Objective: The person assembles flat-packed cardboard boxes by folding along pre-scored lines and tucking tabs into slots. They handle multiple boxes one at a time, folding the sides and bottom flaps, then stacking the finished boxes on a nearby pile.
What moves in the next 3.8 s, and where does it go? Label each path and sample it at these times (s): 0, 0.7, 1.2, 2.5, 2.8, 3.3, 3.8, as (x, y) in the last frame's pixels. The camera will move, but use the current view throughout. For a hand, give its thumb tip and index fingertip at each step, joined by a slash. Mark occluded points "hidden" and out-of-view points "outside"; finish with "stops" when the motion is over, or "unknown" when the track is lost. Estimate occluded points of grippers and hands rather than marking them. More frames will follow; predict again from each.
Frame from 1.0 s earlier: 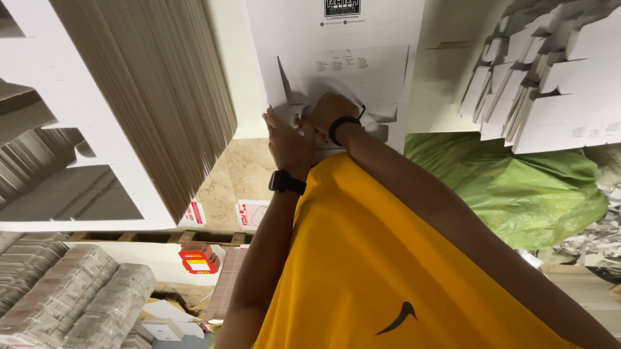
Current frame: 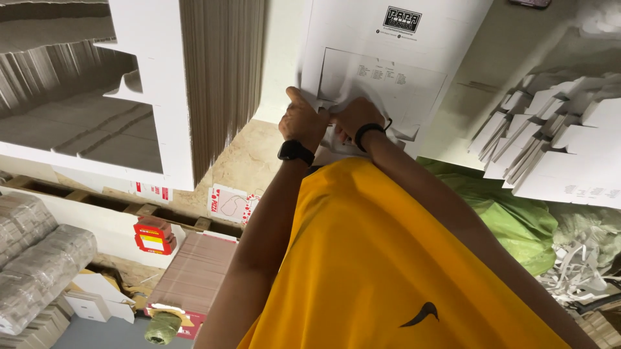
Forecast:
white die-cut cardboard sheets with black logos: (386, 60) (386, 68) (385, 61) (385, 60) (384, 62) (381, 54) (373, 60)
left hand: (323, 114)/(302, 100) (325, 119)/(296, 99) (322, 109)/(298, 90) (321, 113)/(302, 94) (325, 119)/(288, 65) (423, 97)/(387, 31) (422, 104)/(387, 34)
right hand: (328, 121)/(333, 133) (328, 123)/(337, 134) (320, 120)/(330, 135) (412, 131)/(427, 133) (411, 122)/(409, 127) (408, 128)/(410, 129) (423, 103)/(429, 103)

